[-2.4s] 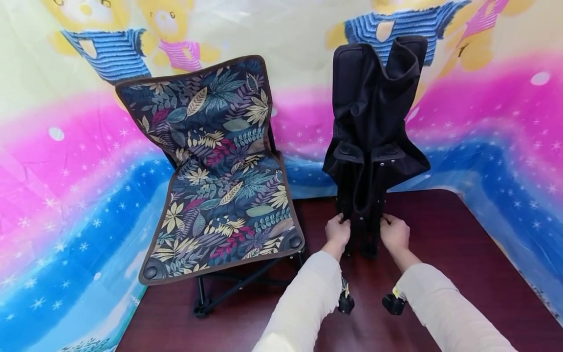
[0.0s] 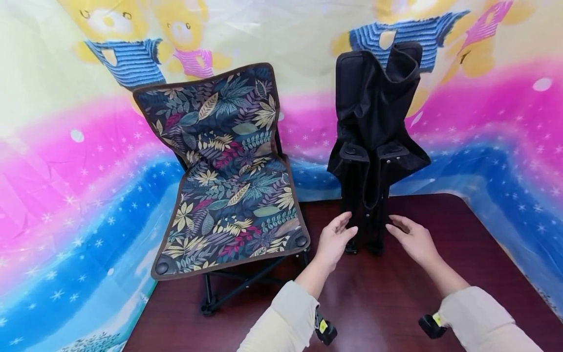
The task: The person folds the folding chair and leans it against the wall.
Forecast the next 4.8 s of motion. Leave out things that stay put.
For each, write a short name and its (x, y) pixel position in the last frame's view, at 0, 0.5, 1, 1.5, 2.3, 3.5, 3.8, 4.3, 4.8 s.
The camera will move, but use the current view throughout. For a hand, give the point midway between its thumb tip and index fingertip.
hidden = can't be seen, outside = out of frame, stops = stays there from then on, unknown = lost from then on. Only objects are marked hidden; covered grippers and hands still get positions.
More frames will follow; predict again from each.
left hand: (357, 220) (362, 219) (354, 222) (335, 225) (302, 230) (269, 241) (263, 245) (250, 251) (235, 256)
right hand: (394, 221) (393, 221) (390, 222) (379, 226) (362, 231) (335, 234) (330, 236) (320, 242) (312, 247)

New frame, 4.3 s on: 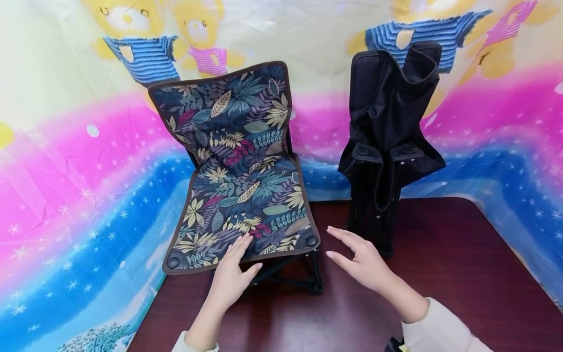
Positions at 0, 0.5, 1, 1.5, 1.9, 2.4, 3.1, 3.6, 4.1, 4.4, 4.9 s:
left hand: (259, 249) (244, 254) (226, 256) (211, 257) (203, 258) (193, 261) (184, 264) (177, 264) (180, 258) stops
right hand: (330, 243) (322, 247) (316, 249) (310, 252) (310, 253) (312, 252) (312, 249) (316, 247) (314, 245) (312, 243) (309, 238)

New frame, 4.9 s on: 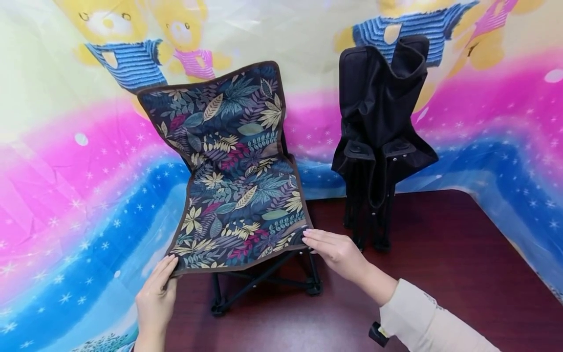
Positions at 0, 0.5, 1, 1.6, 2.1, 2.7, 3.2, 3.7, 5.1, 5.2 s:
left hand: (177, 265) (178, 263) (177, 260) (177, 256) (177, 253) (175, 249) (175, 246) (178, 245) (186, 237) (186, 237)
right hand: (309, 245) (308, 243) (305, 239) (302, 237) (297, 234) (293, 233) (290, 231) (290, 232) (286, 227) (284, 227)

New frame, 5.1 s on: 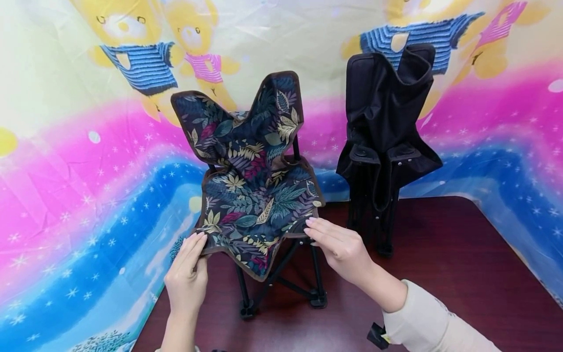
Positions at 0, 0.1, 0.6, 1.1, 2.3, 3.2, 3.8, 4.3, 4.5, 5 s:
leaf-patterned folding chair: (258, 188) (258, 188) (259, 189) (262, 189) (265, 188) (269, 189) stops
left hand: (207, 242) (208, 242) (212, 239) (217, 237) (229, 230) (239, 226) (244, 224) (246, 223) stops

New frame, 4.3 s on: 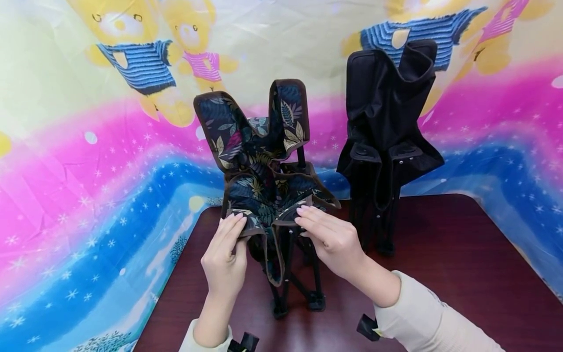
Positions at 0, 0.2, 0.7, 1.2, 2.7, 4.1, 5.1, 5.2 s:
left hand: (247, 223) (248, 223) (251, 223) (255, 222) (264, 216) (247, 224) unknown

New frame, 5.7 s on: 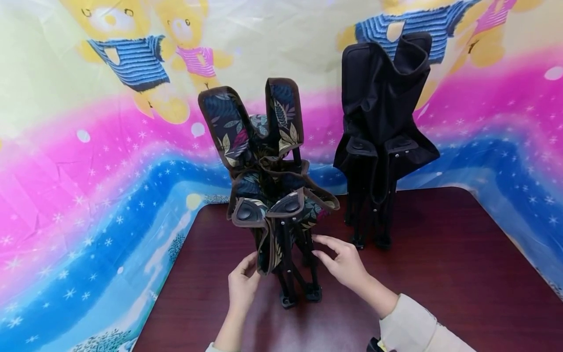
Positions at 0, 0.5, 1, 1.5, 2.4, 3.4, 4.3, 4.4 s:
leaf-patterned folding chair: (272, 186) (272, 186) (272, 186) (272, 186) (272, 185) (270, 181) (273, 171) (274, 171)
left hand: (265, 259) (269, 267) (275, 272) (280, 277) (283, 274) (282, 271) (282, 256) (283, 255)
right hand: (316, 246) (317, 250) (319, 253) (319, 260) (315, 264) (313, 260) (314, 247) (315, 247)

